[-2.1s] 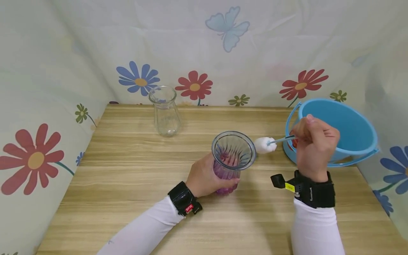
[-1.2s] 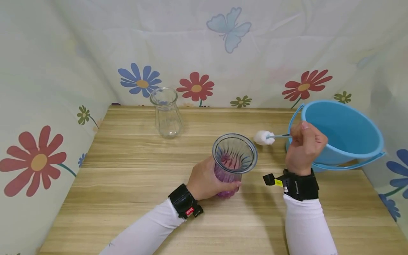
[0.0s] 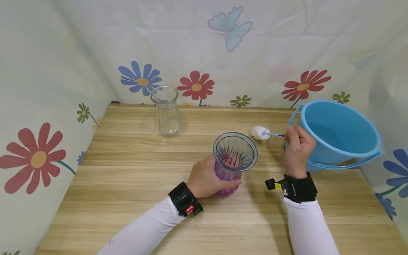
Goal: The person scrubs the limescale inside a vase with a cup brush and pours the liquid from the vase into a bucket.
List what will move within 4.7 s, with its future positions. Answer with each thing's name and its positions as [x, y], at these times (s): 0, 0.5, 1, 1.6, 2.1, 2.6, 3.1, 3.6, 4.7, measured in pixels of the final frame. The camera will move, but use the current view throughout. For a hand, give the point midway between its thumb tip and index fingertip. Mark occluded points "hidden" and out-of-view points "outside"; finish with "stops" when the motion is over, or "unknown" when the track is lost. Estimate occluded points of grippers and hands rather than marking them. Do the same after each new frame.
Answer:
purple and blue glass vase: [231, 164] [231, 164] [231, 164] [231, 164] [231, 164] [231, 164] [232, 164] [231, 164] [283, 129]
cup brush with white sponge head: [276, 135] [275, 141] [271, 144] [268, 146] [273, 150] stops
left hand: [237, 168] [237, 168] [237, 168] [237, 168] [237, 168] [237, 167] [235, 169] [234, 170] [245, 148]
right hand: [288, 134] [285, 144] [284, 158] [279, 166] [277, 162] [245, 161] [228, 167] [227, 166] [289, 118]

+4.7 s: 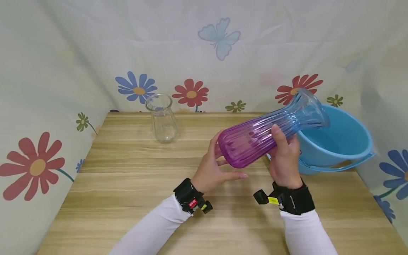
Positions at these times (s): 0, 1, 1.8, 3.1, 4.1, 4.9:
purple and blue glass vase: [270, 132] [290, 124] [304, 115] [306, 117] [295, 124] [262, 133]
left hand: [236, 151] [253, 128] [285, 115] [288, 119] [263, 129] [227, 146]
right hand: [277, 121] [298, 116] [316, 115] [319, 116] [308, 113] [266, 123]

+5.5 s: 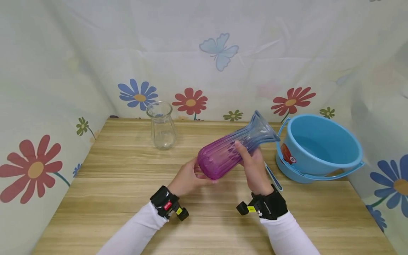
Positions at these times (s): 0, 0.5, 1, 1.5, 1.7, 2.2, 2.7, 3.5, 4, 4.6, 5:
purple and blue glass vase: [237, 148] [226, 151] [217, 151] [212, 152] [212, 153] [196, 149] [174, 149] [140, 147] [130, 142] [118, 136] [114, 135]
left hand: [216, 168] [211, 170] [212, 165] [214, 164] [213, 165] [202, 160] [181, 160] [149, 156] [140, 150] [130, 144] [127, 142]
right hand: [241, 138] [226, 145] [216, 149] [211, 154] [210, 155] [212, 156] [194, 159] [161, 161] [151, 153] [142, 149] [138, 149]

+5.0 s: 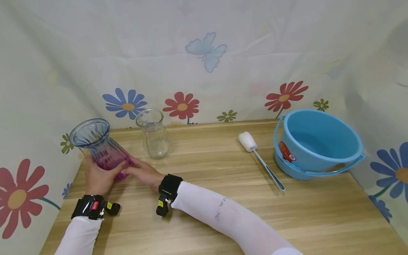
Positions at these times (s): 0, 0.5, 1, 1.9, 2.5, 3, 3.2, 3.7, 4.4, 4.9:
small clear glass vase: [154, 134] [154, 134] [154, 134] [154, 134] [153, 134] [153, 134] [154, 134] [159, 133] [183, 149] [199, 160]
left hand: [118, 155] [110, 152] [122, 156] [155, 143] [160, 134] [161, 131] [162, 131] [166, 129] [190, 143] [208, 157]
right hand: [129, 161] [136, 164] [152, 159] [174, 147] [175, 147] [174, 148] [174, 148] [181, 148] [205, 159] [221, 172]

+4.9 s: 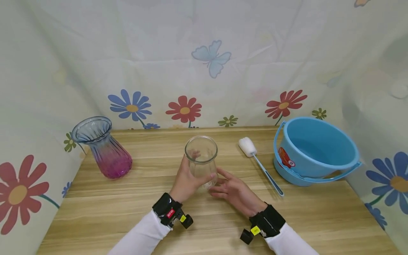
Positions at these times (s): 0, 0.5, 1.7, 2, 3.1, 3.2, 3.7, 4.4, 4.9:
cup brush with white sponge head: [260, 164] [260, 164] [260, 164] [260, 164] [259, 164] [259, 164] [262, 158] [277, 167] [289, 167]
small clear glass vase: [202, 162] [209, 178] [214, 189] stops
left hand: [210, 159] [216, 174] [220, 185] stops
right hand: [221, 175] [228, 191] [232, 198] [233, 197] [274, 180] [274, 178] [277, 169] [292, 157] [331, 159]

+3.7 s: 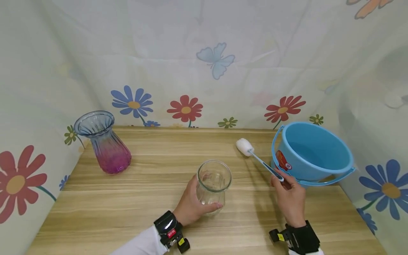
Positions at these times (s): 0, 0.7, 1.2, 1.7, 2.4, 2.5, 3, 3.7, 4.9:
cup brush with white sponge head: [260, 160] [276, 169] [289, 168] [293, 169] [269, 171] [263, 169] [238, 170] [220, 174] [212, 176]
right hand: [275, 171] [291, 159] [329, 161] [361, 171] [339, 171] [325, 167] [275, 158] [237, 158] [217, 160]

